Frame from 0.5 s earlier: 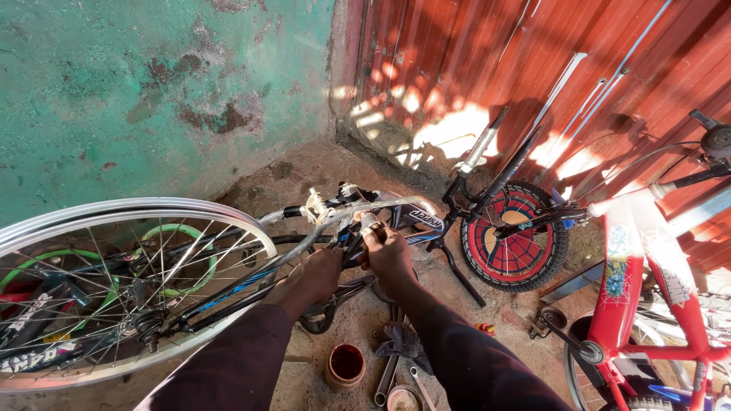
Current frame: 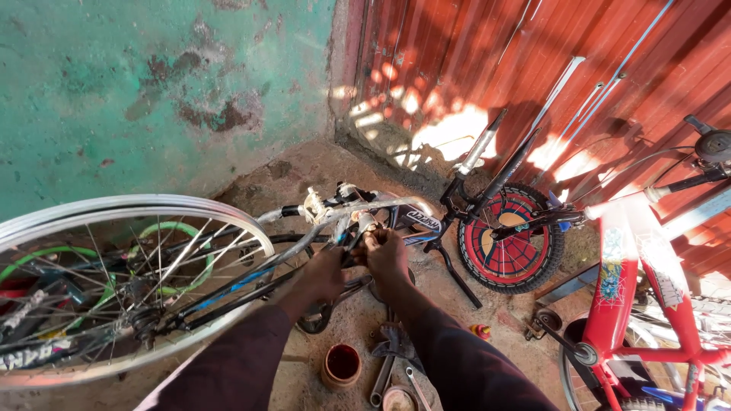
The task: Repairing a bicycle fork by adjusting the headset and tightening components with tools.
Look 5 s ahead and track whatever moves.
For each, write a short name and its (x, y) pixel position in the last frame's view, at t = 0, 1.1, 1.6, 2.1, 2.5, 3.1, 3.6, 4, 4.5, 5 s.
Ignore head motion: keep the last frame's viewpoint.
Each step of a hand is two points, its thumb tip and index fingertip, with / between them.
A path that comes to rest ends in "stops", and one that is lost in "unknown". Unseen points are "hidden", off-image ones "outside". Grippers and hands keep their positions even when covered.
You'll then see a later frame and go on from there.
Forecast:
left hand: (336, 268)/(335, 259) (364, 257)/(366, 250) (374, 252)/(362, 257) (374, 252)/(369, 249) (373, 259)/(372, 246) (370, 259)/(370, 249) (370, 252)/(371, 245) (372, 255)/(371, 252) (371, 263)/(369, 257) (369, 268)/(367, 260)
right hand: (368, 232)/(366, 238) (374, 233)/(386, 227) (377, 234)/(386, 232) (375, 231)/(383, 228) (371, 236)/(376, 231) (376, 235)/(379, 231) (376, 237)/(380, 233) (376, 237)/(383, 236) (383, 236)/(383, 244) (374, 243)/(378, 251)

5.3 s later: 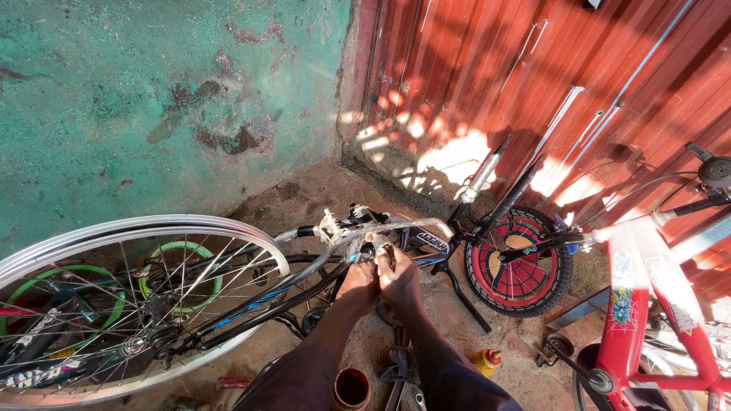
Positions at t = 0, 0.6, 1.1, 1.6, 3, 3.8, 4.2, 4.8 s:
left hand: (375, 301)/(372, 292) (377, 287)/(375, 286) (373, 291)/(372, 283) (379, 276)/(374, 281) (376, 287)/(371, 296) (373, 292)/(367, 300) (375, 290)/(369, 293) (369, 297)/(367, 291)
right hand: (384, 260)/(380, 272) (391, 249)/(379, 257) (388, 257)/(391, 261) (383, 255)/(388, 253) (382, 258)/(391, 260) (394, 262)/(398, 261) (380, 254)/(389, 250) (383, 255)/(391, 251)

